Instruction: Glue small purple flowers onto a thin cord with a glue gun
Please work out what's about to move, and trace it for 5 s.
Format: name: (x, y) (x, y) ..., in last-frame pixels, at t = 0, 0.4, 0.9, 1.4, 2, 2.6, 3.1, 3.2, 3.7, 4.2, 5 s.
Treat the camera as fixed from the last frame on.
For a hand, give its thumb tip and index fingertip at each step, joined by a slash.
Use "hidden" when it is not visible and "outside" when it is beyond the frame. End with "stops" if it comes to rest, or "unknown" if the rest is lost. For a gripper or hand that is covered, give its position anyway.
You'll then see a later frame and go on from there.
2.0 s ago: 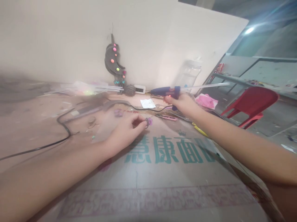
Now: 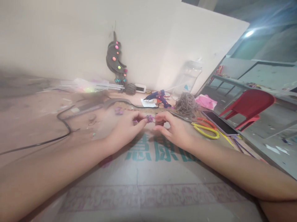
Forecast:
small purple flower on thin cord: (150, 118) (150, 118) (152, 122) (154, 123) (152, 121) (152, 123) (152, 124) (152, 124) (149, 122) (153, 124) (151, 121)
left hand: (149, 119)/(148, 125) (148, 119)/(147, 124) (150, 122)/(149, 128) (151, 124)/(149, 129) (151, 122)/(152, 125) (151, 122)/(148, 129) (150, 122)/(151, 127) (150, 123)/(153, 126) (154, 126)/(155, 127) (151, 125)/(151, 130) (152, 120)/(152, 124)
right hand: (154, 125)/(154, 121) (158, 122)/(155, 122) (156, 121)/(158, 123) (154, 118)/(154, 120) (153, 122)/(154, 124) (156, 121)/(155, 122) (152, 119)/(155, 125) (152, 119)/(155, 125) (150, 121)/(153, 125) (152, 119)/(155, 124) (151, 123)/(152, 122)

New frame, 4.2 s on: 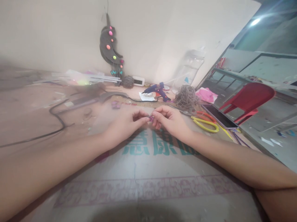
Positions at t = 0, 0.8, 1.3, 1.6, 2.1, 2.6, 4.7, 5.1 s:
small purple flower on thin cord: (151, 118) (149, 114) (150, 115) (150, 117) (149, 117) (149, 118) (156, 110) (152, 114)
left hand: (149, 119)/(149, 124) (151, 114)/(151, 118) (150, 118)/(150, 123) (151, 117)/(150, 122) (150, 119)/(150, 122) (149, 117)/(145, 123) unknown
right hand: (150, 113)/(153, 118) (150, 117)/(150, 116) (150, 115)/(153, 117) (149, 117)/(152, 117) (148, 119)/(152, 118) (148, 120)/(151, 119) (159, 105)/(160, 110) (153, 113)/(156, 115)

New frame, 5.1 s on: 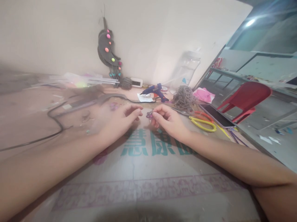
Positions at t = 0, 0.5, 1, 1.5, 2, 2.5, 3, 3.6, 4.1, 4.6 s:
left hand: (143, 110)/(143, 112) (151, 118)/(152, 120) (148, 116)/(147, 121) (148, 115)/(148, 119) (148, 115)/(147, 118) (148, 115)/(149, 120) (150, 116)/(146, 119) (151, 119)/(149, 122) (149, 115)/(144, 121) (149, 117)/(147, 122)
right hand: (151, 113)/(154, 116) (149, 117)/(152, 118) (150, 116)/(151, 119) (148, 118)/(150, 118) (150, 117)/(150, 117) (150, 115)/(152, 117) (149, 116)/(149, 117) (148, 116)/(152, 119) stops

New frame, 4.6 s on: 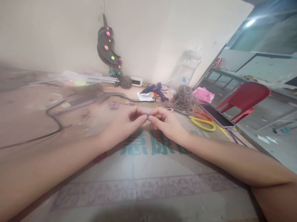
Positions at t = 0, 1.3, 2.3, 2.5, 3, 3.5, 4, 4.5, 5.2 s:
small purple flower on thin cord: (148, 116) (147, 114) (148, 113) (147, 114) (145, 111) (145, 111) (145, 112) (147, 113) (148, 111)
left hand: (149, 117)/(147, 121) (148, 117)/(147, 119) (149, 115)/(148, 117) (148, 114)/(146, 119) (145, 111)/(143, 116) (145, 111)/(143, 116) (146, 112)/(144, 116) (147, 117)/(147, 117) (147, 114)/(144, 116)
right hand: (147, 117)/(150, 118) (148, 114)/(151, 117) (147, 115)/(150, 118) (147, 115)/(149, 118) (156, 106)/(157, 115) (154, 114)/(154, 113) (152, 111)/(154, 115) (148, 115)/(150, 118) (146, 118)/(148, 124)

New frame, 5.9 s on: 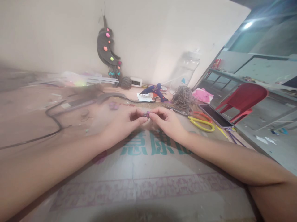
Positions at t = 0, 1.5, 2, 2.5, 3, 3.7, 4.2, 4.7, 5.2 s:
small purple flower on thin cord: (147, 115) (146, 115) (148, 114) (147, 116) (147, 116) (147, 116) (145, 110) (145, 110) (142, 109)
left hand: (148, 118)/(146, 121) (144, 109)/(143, 123) (147, 117)/(143, 123) (147, 118)/(144, 124) (148, 117)/(145, 122) (148, 117)/(145, 122) (144, 111)/(142, 116) (144, 111)/(142, 116) (142, 108)/(139, 112)
right hand: (148, 114)/(149, 118) (149, 114)/(151, 119) (151, 110)/(153, 119) (148, 115)/(149, 118) (148, 115)/(150, 119) (147, 117)/(150, 119) (156, 112)/(153, 108) (153, 114)/(151, 112) (153, 114)/(150, 115)

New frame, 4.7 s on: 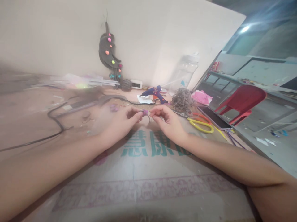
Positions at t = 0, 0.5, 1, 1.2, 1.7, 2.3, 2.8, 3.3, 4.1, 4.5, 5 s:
small pink thread snips: hidden hidden (155, 114) (155, 114) (155, 114) (165, 110) (172, 104) (165, 106) (157, 114) stops
right hand: (153, 116)/(151, 114) (153, 116)/(150, 117) (154, 119)/(164, 122) (156, 119)/(160, 118) (167, 113)/(163, 110) (169, 110)/(165, 112) (177, 105)/(174, 106) (164, 108)/(161, 105) (158, 117)/(155, 113) stops

